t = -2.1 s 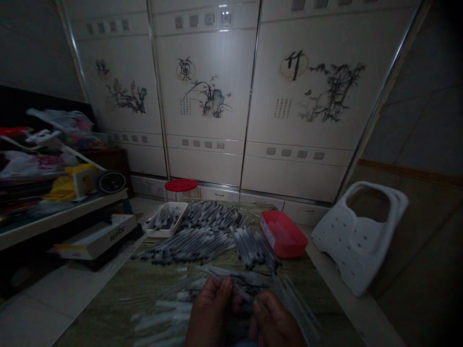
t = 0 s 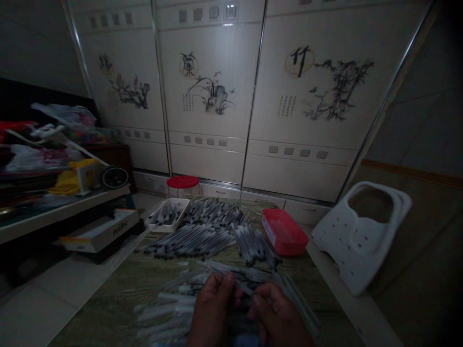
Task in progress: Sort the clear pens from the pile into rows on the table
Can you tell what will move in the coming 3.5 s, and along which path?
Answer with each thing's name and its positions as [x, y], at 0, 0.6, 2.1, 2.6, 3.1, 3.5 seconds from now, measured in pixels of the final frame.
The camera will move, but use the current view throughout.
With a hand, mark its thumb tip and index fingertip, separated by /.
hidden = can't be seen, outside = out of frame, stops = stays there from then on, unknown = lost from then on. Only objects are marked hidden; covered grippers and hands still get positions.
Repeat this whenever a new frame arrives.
clear pen: [243, 287] [227, 280] hidden hidden hidden hidden
left hand: [232, 273]/[234, 288] [221, 268]/[221, 281] [219, 289]/[228, 283] [219, 283]/[226, 277] [215, 277]/[220, 270] [196, 263]/[201, 263]
right hand: [253, 294]/[253, 307] [266, 291]/[261, 282] [264, 288]/[259, 284] [264, 289]/[258, 287] [258, 277]/[256, 284] [238, 250]/[238, 254]

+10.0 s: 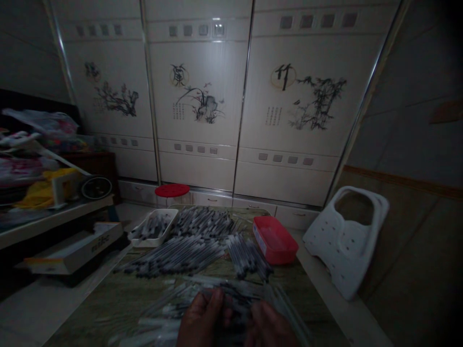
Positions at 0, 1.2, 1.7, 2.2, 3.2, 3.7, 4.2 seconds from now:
left hand: [222, 290]/[222, 303] [220, 289]/[220, 300] [222, 292]/[222, 298] [171, 275]/[176, 275] [220, 318]/[235, 297] [180, 287]/[187, 279] [153, 278]/[160, 277]

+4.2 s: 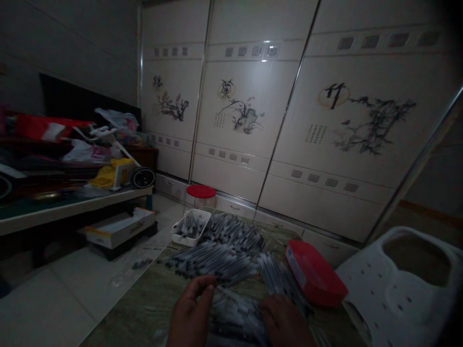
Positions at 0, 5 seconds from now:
left hand: [212, 284]/[214, 282] [263, 310]/[260, 317]

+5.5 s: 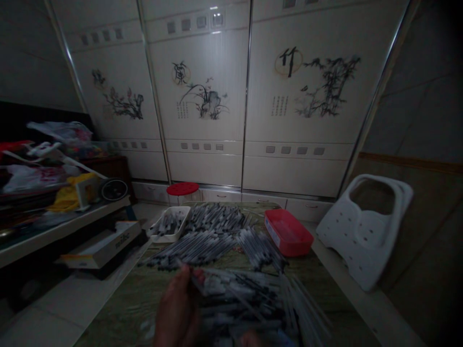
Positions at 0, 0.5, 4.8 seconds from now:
clear pen: [192, 278] [206, 280] hidden
left hand: [197, 271]/[197, 276] [200, 270]/[203, 268] [241, 286]/[243, 294]

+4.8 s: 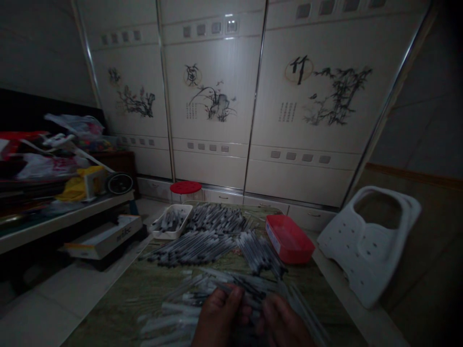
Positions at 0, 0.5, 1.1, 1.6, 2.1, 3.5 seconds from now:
left hand: [239, 288]/[240, 296] [239, 289]/[239, 298] [231, 280]/[231, 292] [208, 270]/[210, 278] [214, 273]/[216, 281] [197, 279]/[201, 276]

